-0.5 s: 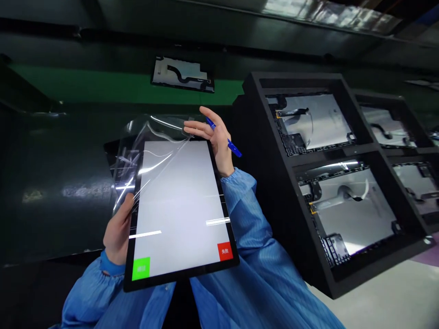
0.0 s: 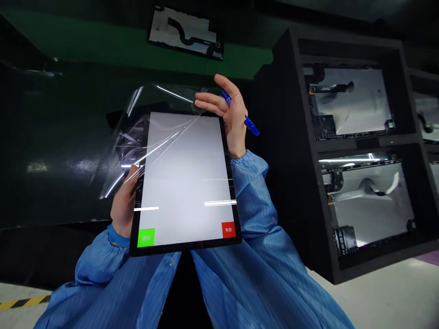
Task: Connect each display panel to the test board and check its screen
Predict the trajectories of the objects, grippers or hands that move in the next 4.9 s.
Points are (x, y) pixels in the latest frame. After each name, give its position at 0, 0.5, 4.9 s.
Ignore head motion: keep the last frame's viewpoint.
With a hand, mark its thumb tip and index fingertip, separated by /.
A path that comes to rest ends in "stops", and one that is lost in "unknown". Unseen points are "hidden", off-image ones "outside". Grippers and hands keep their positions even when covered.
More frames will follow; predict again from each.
tablet display panel: (185, 181) (186, 167) hidden
blue pen: (240, 113) (249, 119) (243, 176)
clear protective film: (145, 133) (157, 128) hidden
left hand: (144, 168)/(147, 162) (137, 178)/(129, 164) unknown
right hand: (233, 95)/(217, 78) (243, 99)/(233, 74) (236, 162)/(231, 158)

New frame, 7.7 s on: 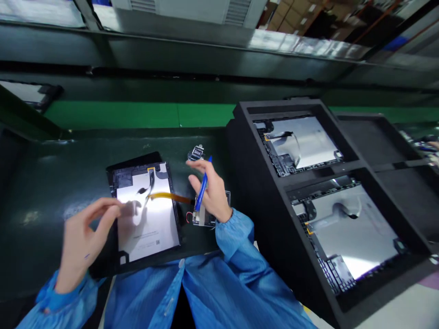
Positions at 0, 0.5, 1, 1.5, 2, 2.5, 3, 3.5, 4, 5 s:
tablet display panel: (145, 214) (145, 215) (144, 156) (144, 94) stops
tablet display panel: (134, 161) (134, 161) (134, 161) (134, 161) (144, 207) (76, 219) (152, 192) stops
blue pen: (203, 186) (201, 162) (210, 167) (203, 195) (203, 206) (211, 197) (211, 195) (200, 204) (194, 209) (192, 211)
left hand: (123, 204)/(126, 208) (122, 221)/(113, 226) unknown
right hand: (189, 178)/(190, 169) (202, 159)/(196, 141) (204, 161)/(201, 148) (197, 192)/(183, 186) (190, 207)/(177, 204) (191, 189)/(186, 191) (192, 188)/(187, 190) (176, 197)/(172, 198) (169, 205)/(170, 209) (169, 206)/(174, 212)

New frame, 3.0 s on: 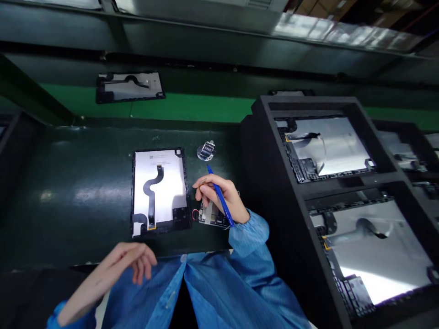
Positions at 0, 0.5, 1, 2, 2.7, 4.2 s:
blue pen: (220, 196) (207, 204) (201, 208) (199, 210) (240, 215) (165, 246)
test board with orange flex cable: (214, 210) (219, 206) (220, 203) (220, 202) (217, 206) (217, 206)
left hand: (148, 242)/(155, 265) (169, 201)/(157, 208) (166, 202)/(165, 206) (169, 204)/(170, 208) (128, 198)/(129, 182) (132, 218)/(130, 204)
right hand: (200, 187)/(195, 188) (183, 194)/(178, 194) (175, 202)/(176, 206) (175, 203)/(179, 209) (225, 192)/(218, 174) (148, 265)/(141, 232)

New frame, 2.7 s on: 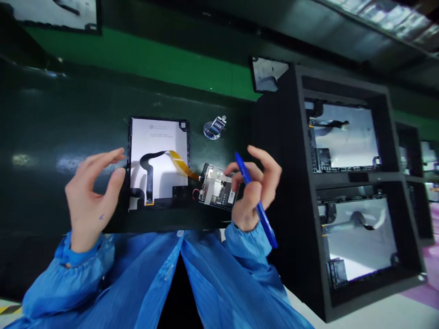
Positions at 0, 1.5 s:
blue pen: (255, 199) (164, 222)
left hand: (125, 171)/(126, 151) (128, 192)/(125, 177)
right hand: (242, 173)/(234, 152) (145, 238)/(138, 207)

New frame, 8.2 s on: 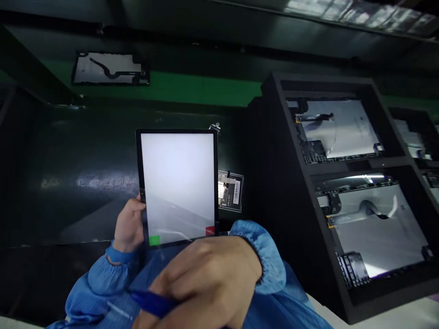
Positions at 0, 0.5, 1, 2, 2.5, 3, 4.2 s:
tablet display panel: hidden (179, 192) (173, 190) (143, 180) (143, 182) (156, 234) (158, 196)
blue pen: (156, 303) (199, 275) (272, 225) (238, 194) (237, 194) (211, 186) (201, 194)

